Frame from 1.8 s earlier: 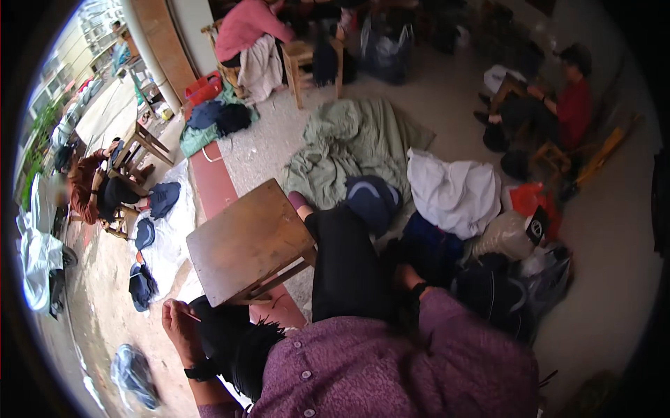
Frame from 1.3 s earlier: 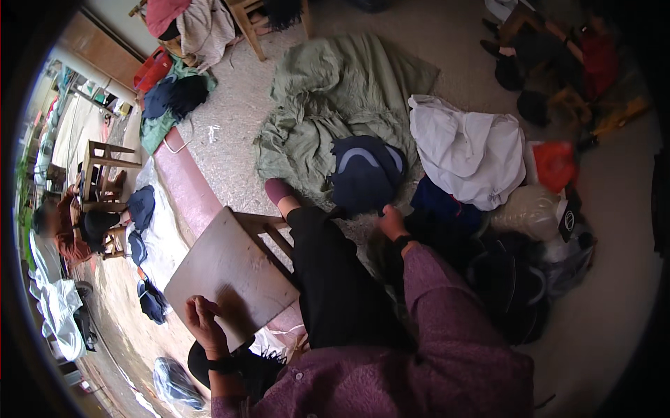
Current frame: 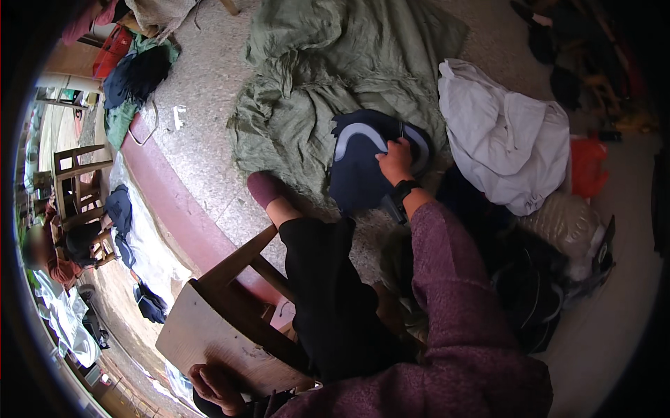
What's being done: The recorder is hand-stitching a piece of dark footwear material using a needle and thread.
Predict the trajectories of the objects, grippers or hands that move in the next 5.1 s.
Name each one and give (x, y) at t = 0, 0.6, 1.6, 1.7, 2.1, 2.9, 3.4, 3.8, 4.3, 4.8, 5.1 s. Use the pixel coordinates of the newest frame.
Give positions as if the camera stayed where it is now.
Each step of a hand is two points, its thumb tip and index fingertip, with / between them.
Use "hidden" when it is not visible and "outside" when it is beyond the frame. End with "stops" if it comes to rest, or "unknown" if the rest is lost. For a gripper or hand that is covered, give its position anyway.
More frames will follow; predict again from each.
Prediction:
stack of navy shoe uppers: (359, 167) (336, 197) outside (225, 400) (234, 398) (219, 386) (219, 373) (223, 391) (208, 368) (224, 360) (231, 357)
left hand: (199, 370)/(206, 368) (202, 369)/(207, 366) (189, 402)/(196, 402) (204, 393)/(211, 394) (236, 378)/(227, 374) (220, 365)/(213, 360) (227, 369)/(218, 365) (221, 367)/(216, 363) (226, 364)/(217, 360) (223, 366)/(216, 362) (223, 371)/(216, 365)
right hand: (379, 155)/(387, 148) (347, 212)/(357, 205) (264, 385)/(253, 387) (275, 364)/(257, 367) (288, 372)/(255, 371) (294, 387)/(245, 380) (284, 382)/(248, 375) (228, 404)/(227, 395) (245, 400)/(240, 383) (268, 389)/(260, 380) (286, 389)/(293, 381)

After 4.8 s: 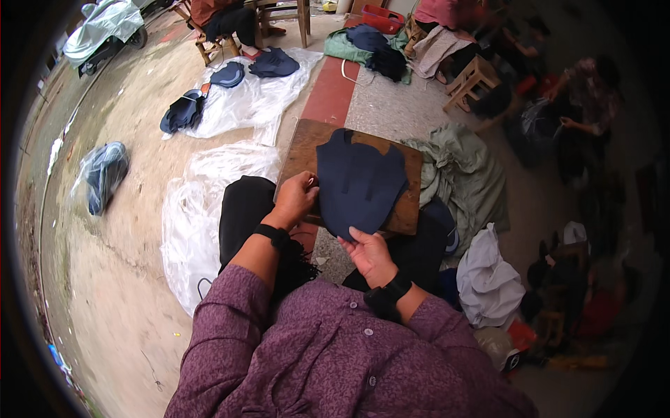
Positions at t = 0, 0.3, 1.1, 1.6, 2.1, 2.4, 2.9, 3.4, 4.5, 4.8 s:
stack of navy shoe uppers: (358, 184) (358, 189) (362, 183) (354, 178) (341, 174) (340, 170) (352, 167) (368, 186) (358, 173) hidden
navy shoe upper piece: hidden hidden hidden hidden hidden hidden hidden hidden (358, 172) (394, 180)
left hand: (317, 188)/(315, 181) (318, 188)/(314, 181) (331, 195)/(321, 188) (324, 198)/(314, 183) (314, 192)/(302, 171) (315, 196)/(304, 173) (339, 213)/(330, 193) (355, 194)/(352, 189) (315, 194)/(314, 185) (323, 190)/(325, 188)
right hand: (355, 225)/(354, 217) (352, 242)/(348, 247) (367, 215)/(369, 209) (354, 208)/(362, 204) (343, 207)/(364, 200) (353, 203)/(369, 194) (358, 195)/(360, 191) (388, 173)/(386, 181) (367, 176)/(373, 182) (421, 173)/(418, 167)

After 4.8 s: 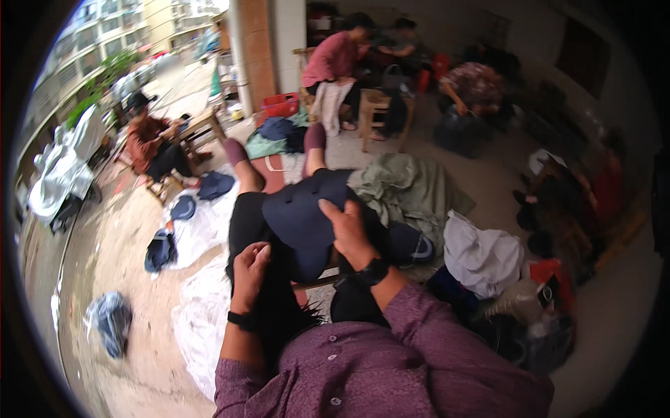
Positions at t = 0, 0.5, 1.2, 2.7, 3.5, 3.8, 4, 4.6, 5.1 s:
navy shoe upper piece: (307, 219) (266, 276) (262, 277) (239, 275) stops
pink needle: hidden hidden hidden hidden hidden (265, 287) (280, 272) (283, 276) (284, 278)
black cord: hidden hidden hidden (197, 322) (252, 304) (273, 295) (287, 290) (288, 290) (275, 285)
left hand: (267, 249)/(270, 249) (216, 276)/(226, 276) (226, 280)/(223, 275) (179, 321)/(175, 316) (264, 291)/(279, 283) (271, 297)/(277, 296) (272, 303)/(273, 304) (278, 300)/(277, 295) (270, 289)/(267, 287)
right hand: (320, 205)/(318, 202) (285, 297)/(278, 287) (307, 320)/(303, 317) (273, 300)/(278, 298) (274, 306)/(273, 305) (275, 299)/(279, 300) (287, 283)/(289, 290) (288, 287)/(286, 287) (284, 285)/(282, 287)

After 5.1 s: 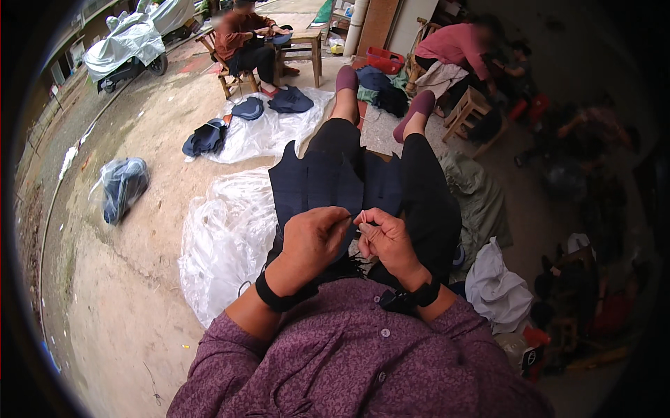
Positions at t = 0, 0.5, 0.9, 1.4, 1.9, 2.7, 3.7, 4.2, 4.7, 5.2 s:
pink needle: (363, 217) (355, 220) (351, 221) (351, 223) (350, 222) (352, 221) (335, 242) (452, 198) (534, 161) hidden
black cord: (354, 219) (350, 222) (348, 225) (348, 224) (347, 224) (351, 223) (327, 229) (329, 226) (472, 289) hidden
left hand: (346, 222)/(345, 218) (350, 227)/(346, 227) (352, 232)/(344, 235) (346, 226)/(346, 234) (348, 231)/(343, 234) (349, 227)/(348, 236) (330, 212)/(331, 217) (319, 213)/(324, 212) (333, 245)/(331, 232) (302, 256)/(297, 266)
right hand: (361, 224)/(356, 226) (356, 228)/(348, 227) (354, 229)/(351, 222) (355, 230)/(352, 224) (354, 231)/(351, 226) (355, 231)/(351, 223) (342, 246)/(341, 243) (334, 234)/(343, 236) (555, 142)/(547, 140) (496, 149)/(491, 152)

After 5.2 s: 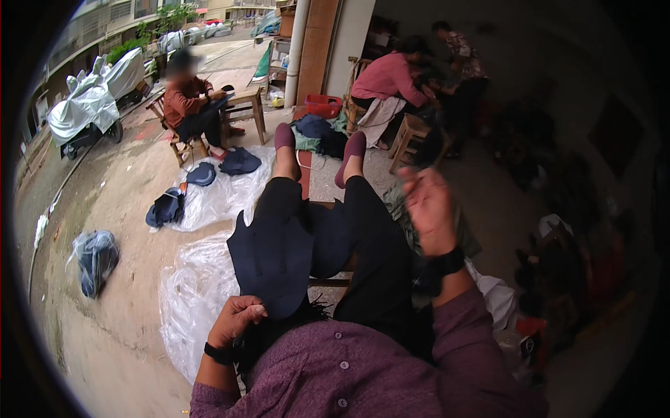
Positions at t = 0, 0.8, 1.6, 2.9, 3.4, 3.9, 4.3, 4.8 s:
pink needle: hidden hidden hidden (238, 249) (246, 251) (246, 248) (263, 241) (256, 243)
black cord: hidden hidden hidden (237, 292) (235, 290) (231, 280) (240, 276) (251, 261)
left hand: (265, 309)/(262, 319) (253, 320)/(254, 330) (294, 298)/(289, 267) (234, 262)/(240, 262) (235, 259)/(239, 257) (236, 253)/(239, 254) (256, 244)/(255, 246) (276, 267)/(269, 253)
right hand: (418, 176)/(413, 180) (292, 243)/(300, 259) (300, 289)/(305, 283) (270, 287)/(259, 261) (264, 267)/(260, 241) (264, 259)/(260, 235) (266, 258)/(262, 235) (266, 243)/(270, 239)

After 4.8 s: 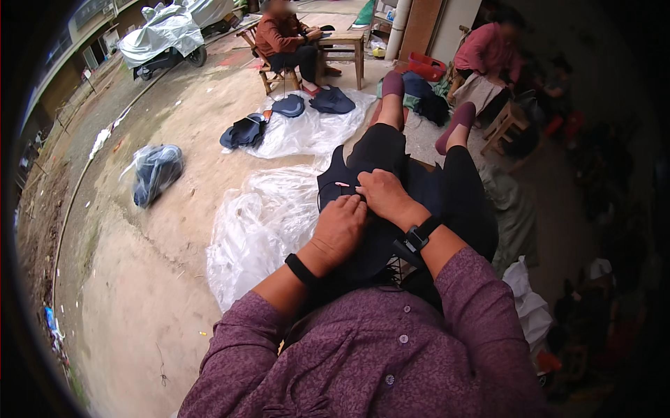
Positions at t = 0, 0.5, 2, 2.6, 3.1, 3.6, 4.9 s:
pink needle: (350, 186) (373, 191) hidden hidden hidden (374, 196) (357, 194)
black cord: (338, 203) (355, 190) hidden hidden hidden hidden hidden
left hand: (365, 217)/(363, 200) (372, 226)/(366, 205) (337, 181)/(343, 183) (337, 185)/(342, 189) (363, 184)/(366, 167) (359, 196)/(356, 195) (341, 190)/(341, 190)
right hand: (360, 188)/(365, 186) (379, 195)/(384, 193) (371, 195)/(373, 196) (382, 201)/(386, 201) (386, 192)/(390, 191) (394, 193)/(400, 187) (362, 210)/(368, 185)

